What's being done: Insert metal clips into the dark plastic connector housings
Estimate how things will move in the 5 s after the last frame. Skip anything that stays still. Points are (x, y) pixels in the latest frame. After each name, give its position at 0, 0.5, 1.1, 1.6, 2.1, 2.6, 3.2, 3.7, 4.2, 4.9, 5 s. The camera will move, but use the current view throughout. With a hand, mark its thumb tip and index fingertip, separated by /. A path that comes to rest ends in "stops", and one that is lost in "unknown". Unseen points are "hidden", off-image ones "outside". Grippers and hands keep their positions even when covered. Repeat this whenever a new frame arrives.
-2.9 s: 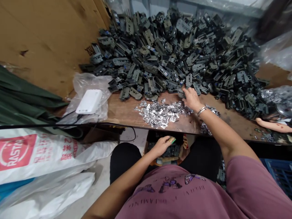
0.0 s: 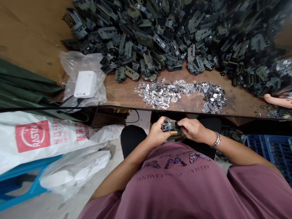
dark plastic connector housing: (170, 127) (168, 124) (168, 125) (170, 123) (161, 126) (170, 129) (170, 122) (168, 124) (168, 126) (158, 128) (155, 128)
left hand: (177, 132)/(174, 123) (175, 130)/(169, 122) (175, 130)/(169, 122) (172, 126)/(173, 120) (166, 117)/(165, 117) (175, 124)/(171, 122) (177, 128)/(174, 120) (174, 129)/(170, 124) (175, 132)/(170, 126) unknown
right hand: (182, 127)/(176, 127) (180, 121)/(180, 116) (180, 121)/(179, 116) (176, 122)/(172, 116) (183, 104)/(181, 104) (181, 105)/(181, 106) (175, 123)/(173, 124) (174, 124)/(170, 125) (173, 127)/(168, 125) (179, 127)/(175, 124) (182, 124)/(178, 121)

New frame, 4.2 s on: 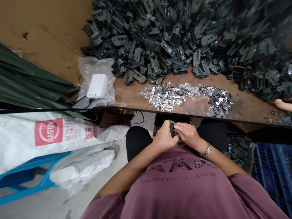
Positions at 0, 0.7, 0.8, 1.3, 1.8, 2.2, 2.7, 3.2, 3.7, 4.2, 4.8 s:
dark plastic connector housing: (172, 128) (162, 130) (159, 130) hidden hidden hidden hidden hidden hidden hidden hidden
dark plastic connector housing: (198, 72) (198, 72) (198, 72) (198, 72) (190, 80) (173, 115) (172, 114) (178, 117) (175, 124) (173, 128) (172, 130)
right hand: (177, 130)/(172, 127) (183, 130)/(178, 127) (185, 126)/(181, 124) (199, 78)/(201, 72) (189, 90)/(189, 84) (193, 100)/(191, 97) (197, 102)/(196, 102) (189, 117)/(187, 118) (187, 125)/(181, 127) (185, 128)/(180, 128) (183, 130)/(178, 130)

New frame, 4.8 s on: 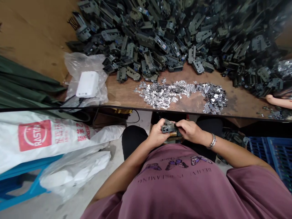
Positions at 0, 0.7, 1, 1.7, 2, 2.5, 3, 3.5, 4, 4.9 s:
dark plastic connector housing: (168, 128) (168, 130) (167, 128) (168, 126) (170, 123) (172, 118) (169, 121) (162, 124) (151, 135) hidden
small silver metal clip: hidden hidden hidden hidden (185, 95) (183, 109) hidden hidden hidden hidden
left hand: (176, 133)/(172, 125) (174, 136)/(171, 128) (174, 133)/(169, 125) (172, 124)/(172, 122) (175, 120)/(174, 117) (178, 121)/(176, 115) (175, 126)/(171, 121) (170, 122)/(166, 127) (150, 116)/(160, 122) (165, 115)/(162, 112)
right hand: (180, 128)/(175, 128) (178, 130)/(175, 130) (179, 127)/(176, 125) (176, 120)/(173, 116) (188, 96)/(189, 97) (183, 111)/(184, 112) (176, 120)/(170, 119) (179, 123)/(175, 119) (175, 131)/(171, 131) (202, 81)/(203, 75)

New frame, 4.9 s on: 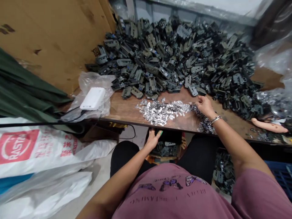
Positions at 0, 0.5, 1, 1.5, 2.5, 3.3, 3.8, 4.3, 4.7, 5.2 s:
dark plastic connector housing: (193, 91) (194, 90) (176, 137) (171, 137) (177, 138) (183, 134) (179, 140) (175, 142) (176, 141) (171, 145)
small silver metal clip: hidden hidden hidden hidden (187, 123) (188, 129) (185, 136) hidden hidden hidden
left hand: (162, 132)/(159, 128) (168, 138)/(169, 142) (176, 138)/(175, 141) (177, 142)/(173, 141) (183, 141)/(177, 139) (186, 139)/(179, 134) (184, 146)/(178, 138) (180, 146)/(176, 136) (177, 143)/(177, 138) (175, 135)/(172, 136)
right hand: (197, 103)/(197, 98) (192, 95)/(194, 93) (187, 126)/(180, 120) (192, 118)/(192, 119) (190, 124)/(190, 122) (190, 129)/(191, 132) (189, 140)/(184, 140) (181, 137)/(178, 134) (180, 140)/(176, 133) (185, 115)/(185, 116)

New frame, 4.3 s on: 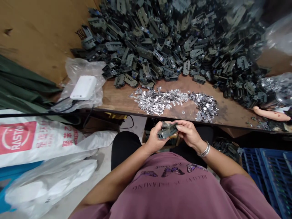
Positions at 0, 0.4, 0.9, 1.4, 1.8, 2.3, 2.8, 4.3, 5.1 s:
dark plastic connector housing: (167, 131) (169, 130) (164, 134) (164, 133) (167, 126) (165, 126) (160, 127) hidden hidden
dark plastic connector housing: (146, 71) (146, 71) (146, 71) (146, 71) (146, 71) (146, 71) (146, 71) (145, 72) (155, 125)
small silver metal clip: hidden hidden hidden (182, 107) (170, 122) hidden hidden hidden hidden
left hand: (175, 136)/(172, 126) (172, 133)/(173, 128) (170, 125)/(167, 125) (171, 125)/(167, 124) (171, 131)/(171, 123) (170, 132)/(166, 127) (165, 128)/(160, 133) (166, 130)/(165, 132) (166, 128)/(162, 125)
right hand: (176, 126)/(174, 124) (175, 129)/(172, 123) (182, 104)/(182, 105) (185, 108)/(185, 110) (171, 125)/(170, 126) (171, 126)/(166, 127) (173, 129)/(170, 124) (147, 81)/(146, 69) (185, 112)/(186, 113)

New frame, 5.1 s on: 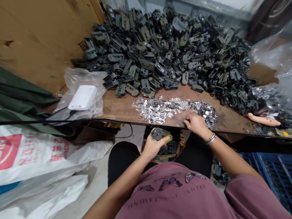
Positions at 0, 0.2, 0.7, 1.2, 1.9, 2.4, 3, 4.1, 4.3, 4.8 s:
dark plastic connector housing: (160, 134) (165, 135) (166, 140) (165, 142) (170, 141) (168, 139) (168, 134) (153, 143) (148, 147) hidden
small silver metal clip: hidden hidden hidden hidden hidden (184, 116) (170, 130) hidden hidden hidden
left hand: (171, 137)/(166, 134) (174, 138)/(168, 133) (174, 145)/(169, 136) (173, 146)/(168, 137) (174, 135)/(174, 132) (172, 133)/(170, 132) (174, 138)/(172, 131) (156, 134)/(158, 135) (145, 130)/(153, 136) (159, 136)/(157, 143)
right hand: (186, 120)/(187, 121) (183, 121)/(183, 123) (178, 137)/(175, 139) (173, 137)/(171, 134) (186, 111)/(185, 111) (185, 115)/(185, 117) (171, 133)/(172, 135) (172, 142)/(168, 141) (172, 140)/(168, 140) (166, 108)/(163, 107)

